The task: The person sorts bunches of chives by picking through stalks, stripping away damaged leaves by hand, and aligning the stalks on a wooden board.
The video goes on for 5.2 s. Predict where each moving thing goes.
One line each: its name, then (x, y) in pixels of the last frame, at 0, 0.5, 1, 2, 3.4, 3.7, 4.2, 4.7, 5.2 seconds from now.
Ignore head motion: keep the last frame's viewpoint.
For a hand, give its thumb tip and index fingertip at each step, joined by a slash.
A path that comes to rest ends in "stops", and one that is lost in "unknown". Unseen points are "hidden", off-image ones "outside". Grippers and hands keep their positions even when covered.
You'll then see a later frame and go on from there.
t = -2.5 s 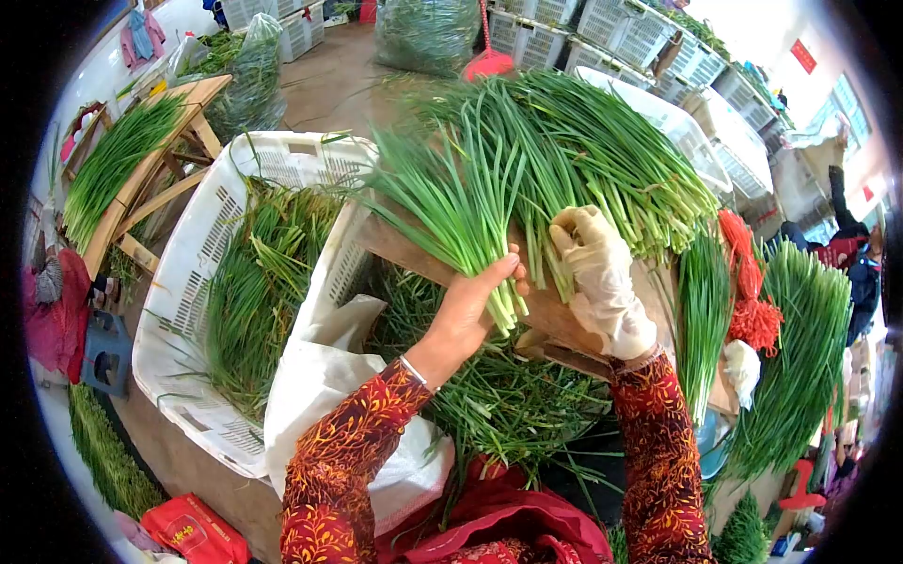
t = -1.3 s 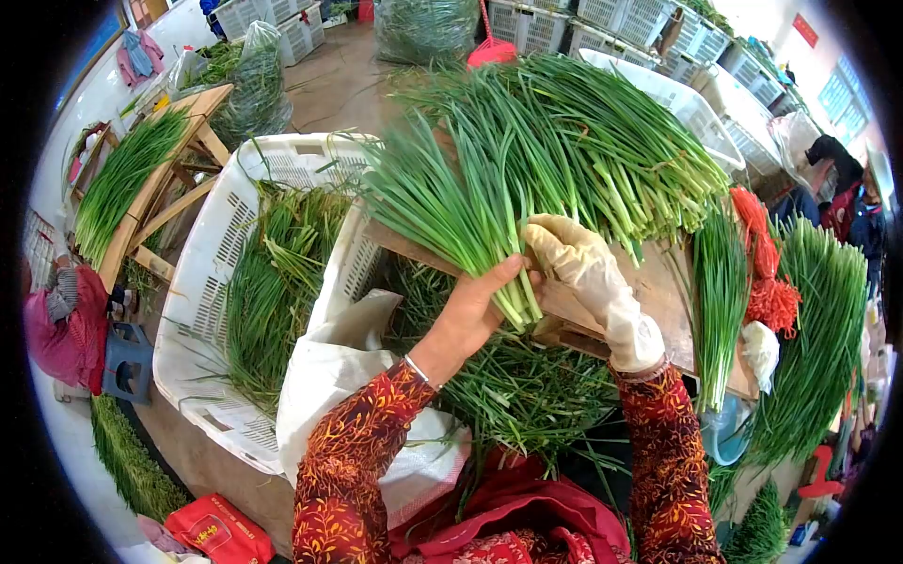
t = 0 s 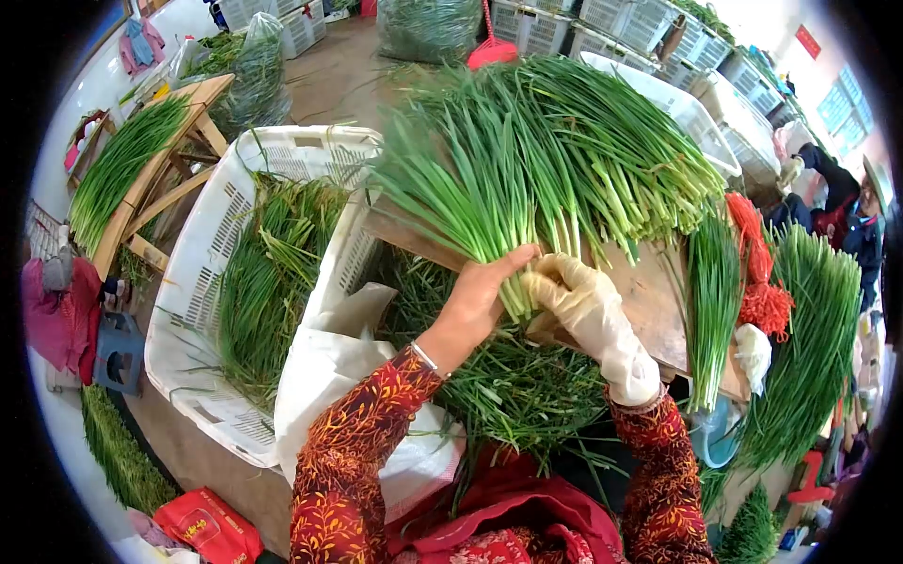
large bunch of chives: (466, 209) (436, 192) (425, 185) (419, 183) (458, 212) (456, 205) (455, 209) (437, 198) (446, 231)
left hand: (527, 251)/(534, 248) (484, 223)/(495, 211) (459, 208)/(474, 198) (461, 213)/(471, 208) (518, 255)/(522, 244) (504, 247)/(521, 246) (513, 246)/(517, 235) (487, 229)/(499, 228) (507, 280)/(509, 264)
right hand: (529, 281)/(539, 278) (554, 336)/(537, 344) (504, 242)/(532, 243) (516, 254)/(532, 252) (535, 231)/(539, 232) (503, 288)/(511, 274) (563, 266)/(557, 263) (590, 340)/(586, 338) (518, 375)/(528, 354)

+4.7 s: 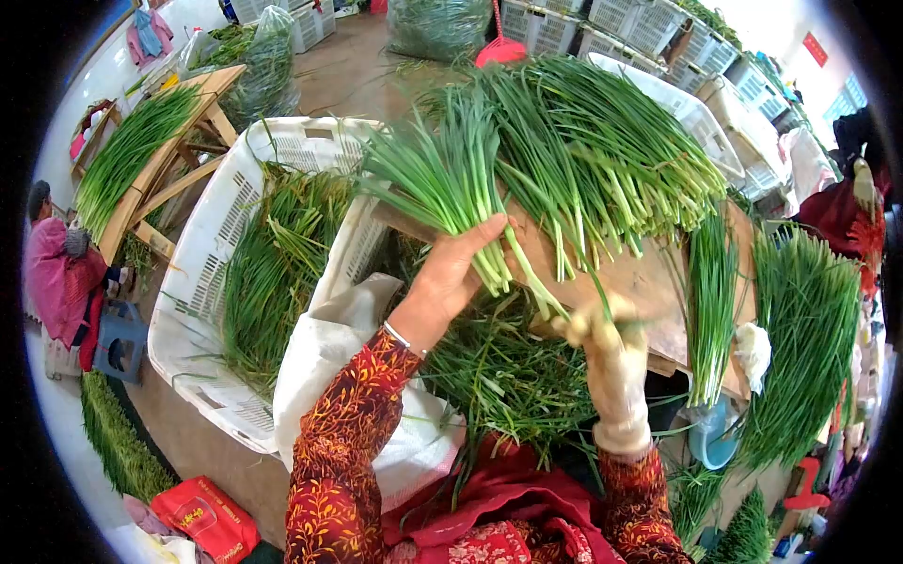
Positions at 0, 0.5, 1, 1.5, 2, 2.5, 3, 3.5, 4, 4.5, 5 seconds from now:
large bunch of chives: (449, 186) (457, 219) (456, 219) (439, 188) (455, 235) (448, 235) (424, 237) (436, 246) (453, 244) (385, 206) (435, 218)
left hand: (497, 217)/(508, 218) (515, 267)/(517, 253) (488, 252)/(511, 241) (510, 242)/(517, 227) (540, 297)/(543, 289) (499, 309)/(510, 289) (518, 290)/(515, 274) (530, 307)/(525, 292) (522, 312)/(527, 299) (489, 239)/(474, 211) (540, 271)/(533, 252)
right hand: (594, 325)/(590, 323) (524, 360)/(533, 341) (561, 281)/(572, 280) (624, 229)/(623, 235) (561, 312)/(569, 299) (569, 270)/(571, 259) (580, 266)/(581, 273) (543, 292)/(550, 287) (547, 308)/(549, 296) (585, 320)/(590, 301) (596, 262)/(605, 261)

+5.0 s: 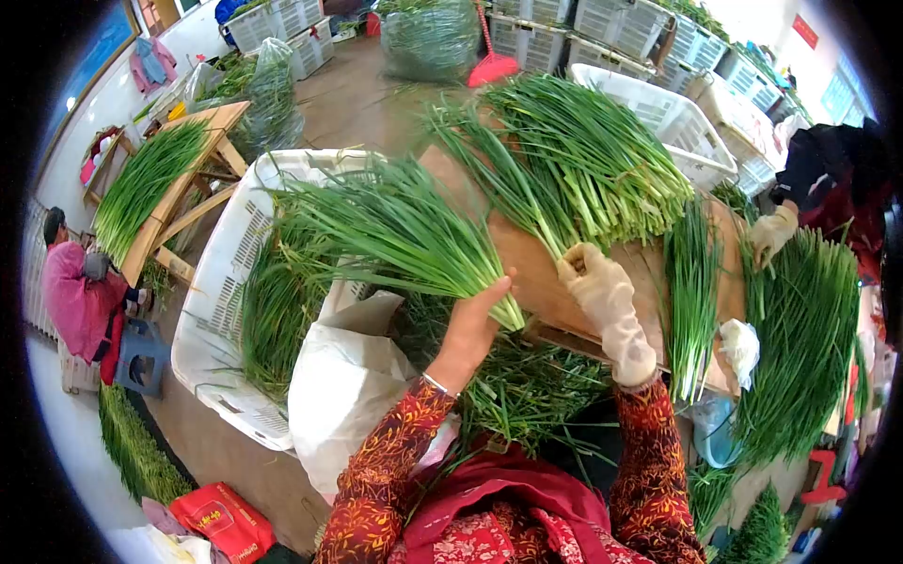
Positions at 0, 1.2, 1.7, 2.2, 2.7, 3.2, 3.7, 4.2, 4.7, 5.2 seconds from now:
large bunch of chives: (416, 240) (442, 274) (473, 297) (602, 364) (779, 293) (724, 306) (713, 303) (731, 309) stops
left hand: (508, 281)/(504, 264) (528, 322)/(534, 300) (545, 351)/(547, 327) (623, 492)/(662, 406) (798, 314)/(805, 307) (740, 249)/(702, 211) (714, 366)/(722, 356) (712, 371)/(732, 357) (698, 363)/(708, 360) (697, 361)/(707, 359)
right hand: (557, 271)/(567, 269) (562, 298)/(549, 278) (589, 357)/(585, 324) (619, 482)/(598, 464) (741, 405)/(721, 417) (713, 373)/(698, 389) (715, 395)/(690, 413) (718, 396)/(726, 386) (701, 384)/(710, 375) (702, 375)/(711, 375)

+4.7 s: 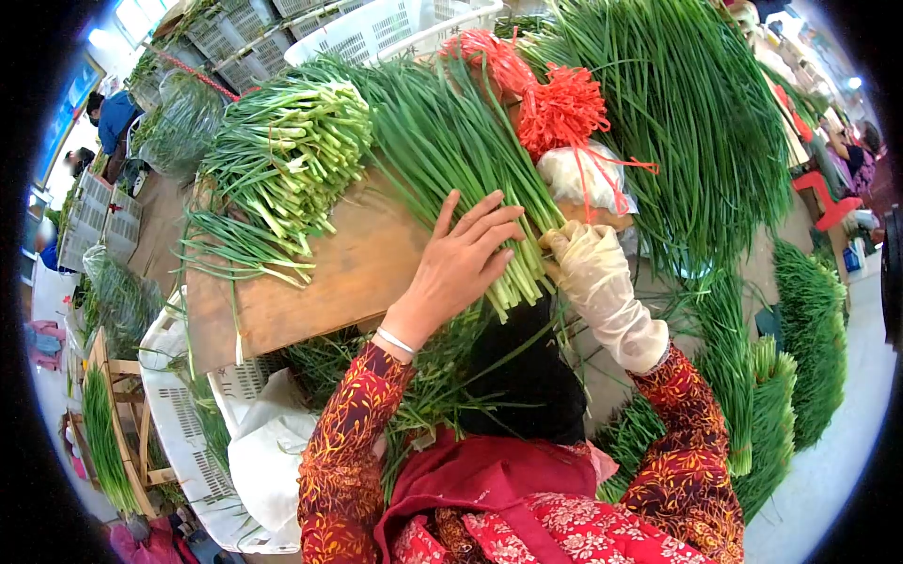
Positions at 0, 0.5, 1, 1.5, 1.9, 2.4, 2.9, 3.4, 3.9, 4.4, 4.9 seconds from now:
small bunch of chives: hidden hidden hidden hidden hidden hidden hidden (205, 283) (205, 288) (192, 317) (214, 311)
left hand: (504, 252)/(515, 237) (500, 251)/(512, 238) (493, 252)/(502, 243) (492, 251)/(512, 219) (482, 254)/(496, 215) (479, 257)/(496, 217) (508, 234)/(524, 199) (301, 364)/(294, 348) (245, 323)/(258, 299) (222, 316)/(240, 292) (254, 310)/(263, 296)
right hand: (548, 259)/(551, 242) (535, 251)/(554, 240) (548, 275)/(559, 269) (535, 274)/(544, 264) (589, 307)/(598, 301) (575, 305)/(581, 306) (568, 267)/(572, 268) (290, 314)/(282, 295) (281, 297)/(291, 277) (279, 340)/(284, 337) (296, 297)/(294, 300)

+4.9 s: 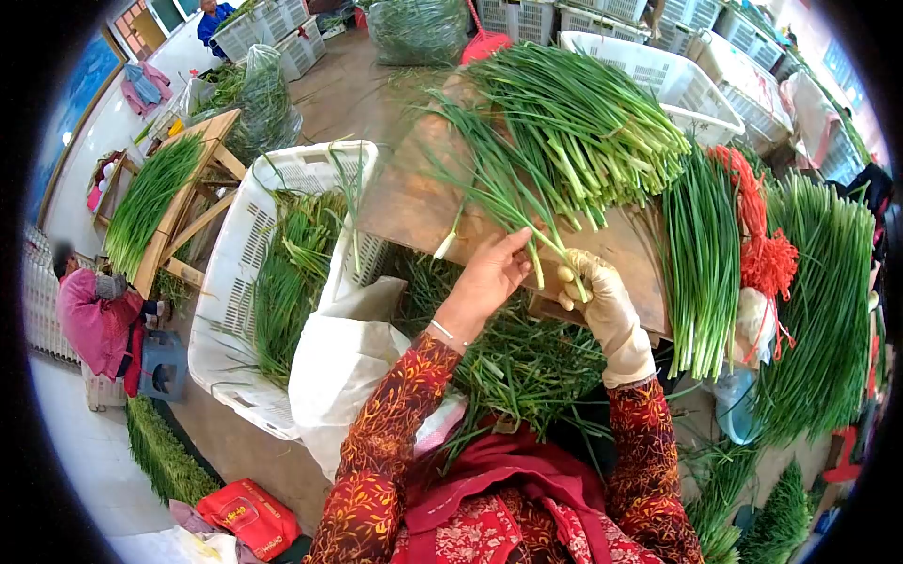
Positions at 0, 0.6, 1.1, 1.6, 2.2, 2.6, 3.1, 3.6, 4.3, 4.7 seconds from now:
small bunch of chives: (508, 204) (513, 205) (500, 205) (486, 209) (466, 235) (472, 259) (356, 242) (467, 272) (345, 272) (450, 264)
left hand: (520, 231)/(531, 226) (527, 247)/(546, 233) (501, 229)/(517, 221) (520, 264)/(520, 250) (503, 288)/(519, 274) (505, 292)/(508, 287) (363, 240)/(371, 233) (507, 284)/(514, 284) (358, 247)/(366, 235) (495, 256)/(506, 260)
right hand: (582, 255)/(570, 255) (550, 260)/(546, 262) (571, 286)/(574, 291) (520, 279)/(533, 264) (518, 303)/(511, 308) (513, 313)/(519, 304) (543, 420)/(550, 412) (534, 333)/(543, 325) (557, 264)/(569, 264) (555, 277)/(550, 283)

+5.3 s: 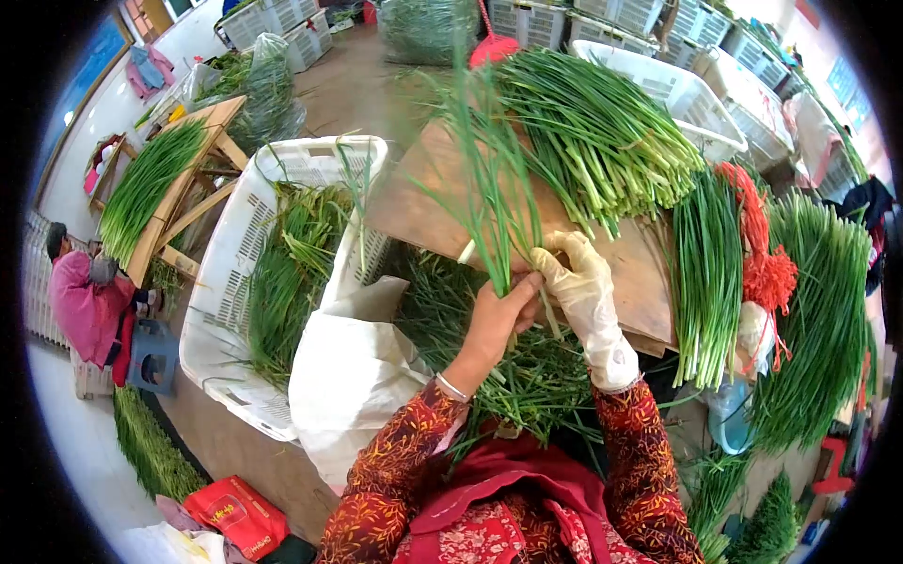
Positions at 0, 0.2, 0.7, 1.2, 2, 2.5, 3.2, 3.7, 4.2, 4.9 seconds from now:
small bunch of chives: (494, 233) (499, 242) (400, 222) (456, 209) (489, 225) (482, 211) (450, 219) (485, 233) (490, 228) (475, 235)
left hand: (536, 276)/(536, 284) (532, 275)/(534, 281) (427, 223)/(443, 223) (485, 217)/(501, 219) (520, 248)/(519, 249) (498, 240)/(518, 243) (497, 237)/(499, 233) (521, 250)/(516, 249) (523, 264)/(533, 264) (495, 258)/(498, 260)
right hand: (538, 257)/(548, 245) (543, 267)/(549, 257) (569, 342)/(568, 331) (579, 216)/(585, 207) (542, 295)/(556, 278) (543, 283)/(544, 277) (559, 246)/(563, 247) (545, 282)/(545, 281) (542, 284)/(528, 301) (550, 297)/(550, 297)

